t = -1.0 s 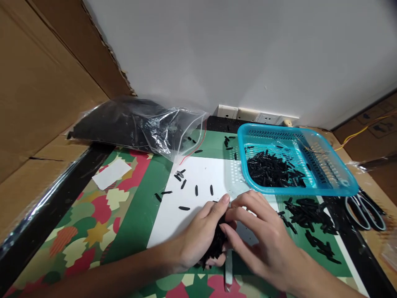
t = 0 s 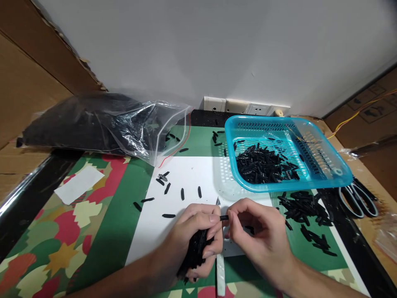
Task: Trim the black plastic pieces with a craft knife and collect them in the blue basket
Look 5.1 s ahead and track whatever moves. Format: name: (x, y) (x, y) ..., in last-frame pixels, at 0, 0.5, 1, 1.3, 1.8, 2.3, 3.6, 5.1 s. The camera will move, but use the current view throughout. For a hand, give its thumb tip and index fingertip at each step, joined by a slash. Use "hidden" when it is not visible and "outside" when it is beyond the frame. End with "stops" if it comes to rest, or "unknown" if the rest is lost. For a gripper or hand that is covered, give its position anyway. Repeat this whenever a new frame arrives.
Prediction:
bunch of black plastic pieces: (195, 251) (196, 247) (197, 241) stops
small black plastic piece: (225, 218) (222, 213) (222, 210) stops
left hand: (221, 214)/(211, 236) (220, 208)/(208, 232) (221, 206)/(208, 228) (220, 207)/(210, 228) (219, 205)/(209, 230) (220, 206)/(208, 231) (220, 207)/(209, 230) (221, 203)/(209, 229)
right hand: (227, 217)/(230, 229) (224, 212)/(222, 222) (228, 211)/(228, 222) (230, 208)/(229, 221) (229, 207)/(229, 220) (228, 212)/(229, 229) (227, 213)/(227, 223) (229, 208)/(230, 226)

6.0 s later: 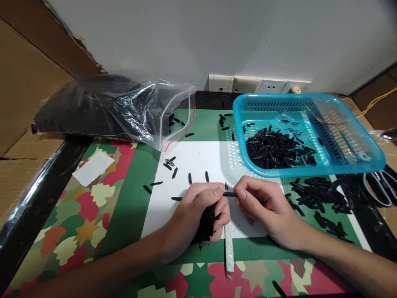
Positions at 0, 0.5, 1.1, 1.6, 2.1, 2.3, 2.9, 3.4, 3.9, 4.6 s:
bunch of black plastic pieces: (206, 223) (206, 225) (202, 222) (202, 218) (212, 233) (210, 231) (208, 231) (210, 227) stops
small black plastic piece: (230, 194) (233, 204) (286, 156) hidden hidden hidden hidden hidden hidden hidden
small black plastic piece: hidden hidden hidden hidden hidden (231, 210) (235, 199) stops
left hand: (227, 187)/(215, 211) (228, 190)/(216, 213) (220, 185)/(215, 213) (210, 173)/(237, 205) (225, 183)/(238, 215) (224, 181)/(235, 213) (232, 190)/(228, 229) (231, 191)/(225, 217) (231, 193)/(226, 218) (230, 193)/(223, 222)
right hand: (236, 191)/(243, 210) (243, 209)/(241, 221) (282, 161)/(285, 163) (281, 160)/(287, 163) (250, 235)/(227, 220) (246, 212)/(235, 217) (240, 203)/(241, 207) (242, 202)/(241, 200) (243, 198)/(243, 201) (242, 201)/(241, 204)

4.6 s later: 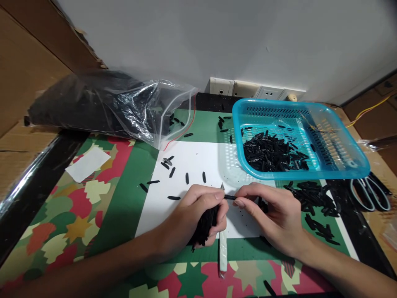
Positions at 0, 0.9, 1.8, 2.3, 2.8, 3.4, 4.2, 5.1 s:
bunch of black plastic pieces: (205, 225) (183, 268) (196, 233) (196, 233) (196, 232) (197, 228) stops
small black plastic piece: (230, 197) (210, 192) (210, 192) (210, 192) hidden hidden hidden hidden
left hand: (227, 194)/(219, 221) (237, 244)/(189, 264) (226, 201)/(204, 231) (226, 206)/(207, 228) (225, 204)/(207, 225) (223, 201)/(207, 222) stops
right hand: (238, 202)/(237, 205) (229, 233)/(222, 237) (241, 206)/(241, 211) (236, 208)/(238, 213) (238, 208)/(233, 207) (237, 208)/(235, 207) (236, 208)/(234, 211) (237, 210)/(232, 207)

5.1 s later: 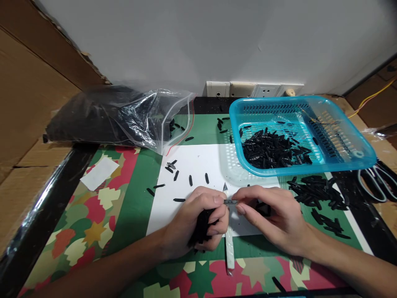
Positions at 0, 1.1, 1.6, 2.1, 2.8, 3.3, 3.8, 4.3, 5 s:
bunch of black plastic pieces: (202, 227) (202, 228) (202, 228) (203, 230) (203, 227) (203, 227) (204, 227) (203, 227) (206, 247)
small black plastic piece: (230, 202) (230, 204) (230, 207) (230, 208) (231, 202) (231, 201) (232, 201) (241, 206) hidden
left hand: (225, 200)/(210, 222) (225, 201)/(210, 222) (226, 201)/(211, 221) (228, 204)/(211, 224) (226, 198)/(211, 225) (226, 198)/(212, 223) (227, 196)/(213, 223) (227, 198)/(214, 222) (224, 239)/(227, 254)
right hand: (239, 208)/(234, 205) (239, 209)/(235, 207) (237, 215)/(234, 217) (238, 217)/(234, 218) (240, 208)/(235, 211) (241, 206)/(236, 212) (242, 206)/(240, 216) (253, 210)/(248, 217) (237, 227)/(222, 225)

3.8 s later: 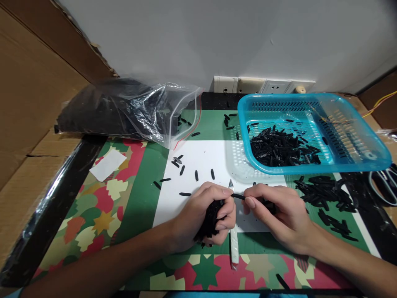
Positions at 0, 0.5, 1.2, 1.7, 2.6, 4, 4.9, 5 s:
bunch of black plastic pieces: (210, 220) (209, 220) (212, 239) (215, 245) (217, 238) (208, 228) (211, 222) (211, 222)
small black plastic piece: (238, 196) (248, 202) hidden hidden hidden hidden hidden hidden
small black plastic piece: hidden hidden hidden (237, 229) (239, 218) (237, 200) stops
left hand: (233, 191)/(220, 217) (234, 193)/(220, 216) (231, 233)/(233, 247) (235, 239)/(242, 252) (239, 221)/(234, 242) (235, 204)/(216, 215) (233, 190)/(221, 215) (233, 190)/(220, 216)
right hand: (248, 201)/(246, 212) (260, 205)/(255, 212) (244, 222)/(229, 219) (239, 223)/(243, 234) (242, 209)/(246, 219) (245, 203)/(244, 206) (244, 197)/(244, 207) (244, 197)/(244, 207)

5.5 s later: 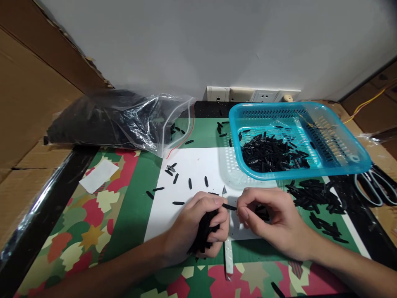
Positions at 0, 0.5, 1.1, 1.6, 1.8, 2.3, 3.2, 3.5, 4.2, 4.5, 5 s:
bunch of black plastic pieces: (203, 233) (206, 234) (203, 235) (204, 236) (205, 237) (207, 242) (211, 245) (208, 243) (205, 241) (203, 245) (200, 246)
left hand: (228, 198)/(214, 225) (229, 199)/(213, 229) (227, 198)/(211, 230) (229, 202)/(213, 229) (229, 202)/(214, 231) (232, 210)/(216, 238) (231, 213)/(217, 242) (234, 212)/(215, 239) (228, 205)/(218, 228) (231, 209)/(215, 233) (230, 210)/(210, 237)
right hand: (241, 210)/(244, 224) (241, 215)/(239, 216) (241, 214)/(237, 218) (245, 208)/(237, 206) (249, 217)/(234, 219) (250, 213)/(235, 218) (233, 216)/(234, 220) (235, 213)/(236, 222) (233, 214)/(235, 220) (233, 220)/(233, 214) (236, 216)/(237, 218)

